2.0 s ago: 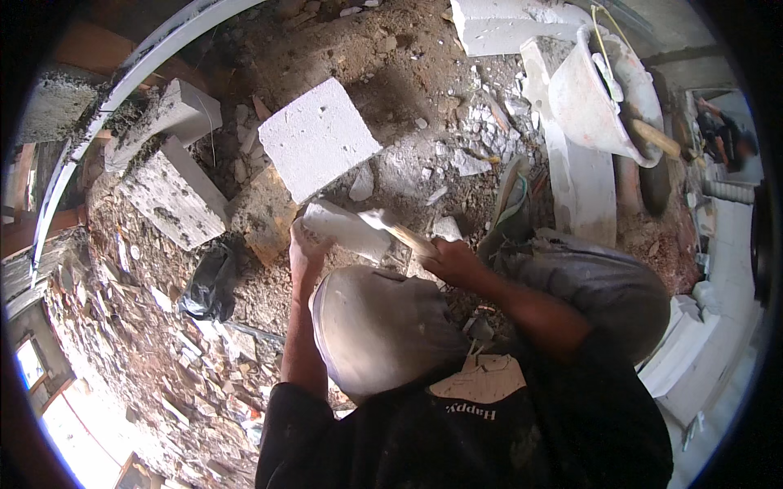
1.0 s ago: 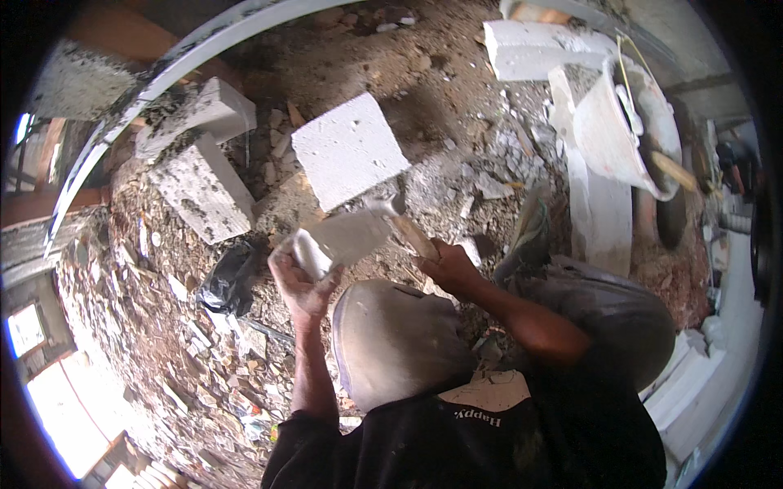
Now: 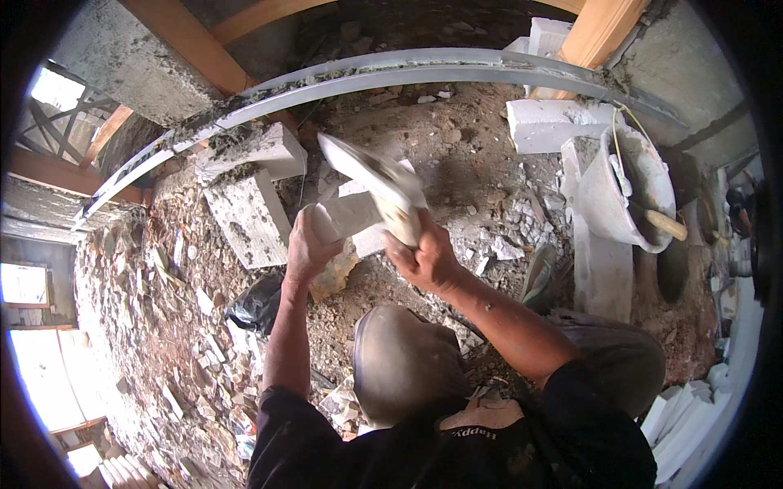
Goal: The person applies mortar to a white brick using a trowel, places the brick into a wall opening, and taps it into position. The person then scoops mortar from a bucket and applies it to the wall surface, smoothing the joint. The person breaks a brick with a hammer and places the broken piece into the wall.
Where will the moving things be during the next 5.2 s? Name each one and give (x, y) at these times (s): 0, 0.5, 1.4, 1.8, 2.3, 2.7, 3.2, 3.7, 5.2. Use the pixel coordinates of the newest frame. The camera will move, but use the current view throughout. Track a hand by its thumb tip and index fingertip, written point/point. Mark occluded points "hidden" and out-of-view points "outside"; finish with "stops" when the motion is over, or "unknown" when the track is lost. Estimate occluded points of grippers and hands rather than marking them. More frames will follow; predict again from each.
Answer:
small white brick piece: (344, 216) (345, 216) (347, 216) (347, 217) (350, 215) (329, 193) (344, 176) (422, 172) hidden
wooden-handled hammer: (389, 196) (392, 221) (383, 202) (392, 195) (393, 200) (409, 207) (425, 235) stops
left hand: (341, 240)/(316, 204) (343, 242)/(318, 204) (343, 237)/(317, 201) (338, 240)/(313, 205) (342, 243)/(316, 208) (305, 193)/(301, 193) (291, 173)/(306, 170) (374, 131)/(381, 126) (343, 241)/(313, 272)
right hand: (385, 241)/(396, 219) (404, 244)/(417, 234) (396, 228)/(410, 220) (400, 224)/(413, 217) (403, 231)/(410, 217) (426, 236)/(427, 212) (427, 162)/(425, 168) (422, 185)/(425, 139) unknown

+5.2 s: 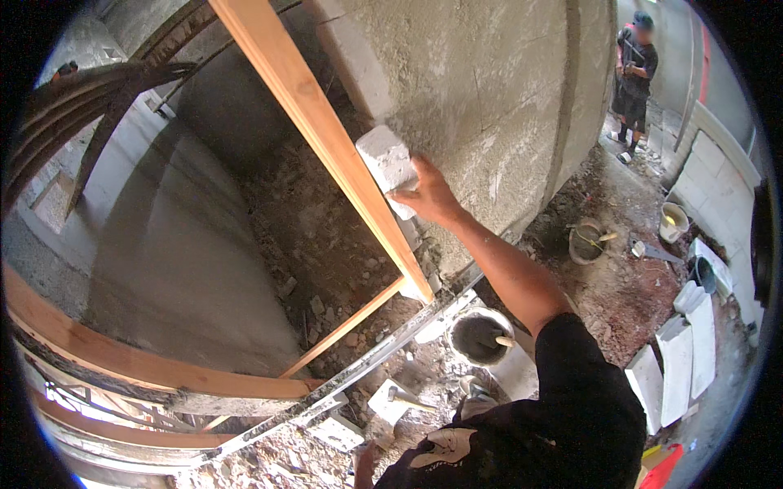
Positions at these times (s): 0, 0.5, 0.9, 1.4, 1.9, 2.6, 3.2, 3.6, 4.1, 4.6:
small white brick piece: (389, 166) (384, 166) (379, 345) (352, 447) (364, 426) (377, 411) (367, 444) (392, 434) stops
wooden-handled hammer: (411, 403) (411, 403) (411, 403) (411, 403) (411, 403) (408, 395) (407, 421) (394, 408) (397, 421) (394, 428)
left hand: (376, 438)/(374, 444) (376, 410)/(369, 413) (395, 363)/(351, 339) (351, 453)/(335, 450) (370, 429)/(353, 426) (384, 415)/(368, 407) (372, 447)/(354, 446) (398, 437)/(382, 434) (400, 431)/(387, 429) (401, 432)/(388, 430)
right hand: (394, 193)/(402, 162) (390, 199)/(399, 162) (401, 365)/(385, 329) (489, 447)/(489, 441) (431, 412)/(434, 405) (417, 405)/(421, 397) (420, 420)/(420, 413) (406, 412)/(410, 405) (402, 433)/(400, 426) (403, 438)/(399, 430)

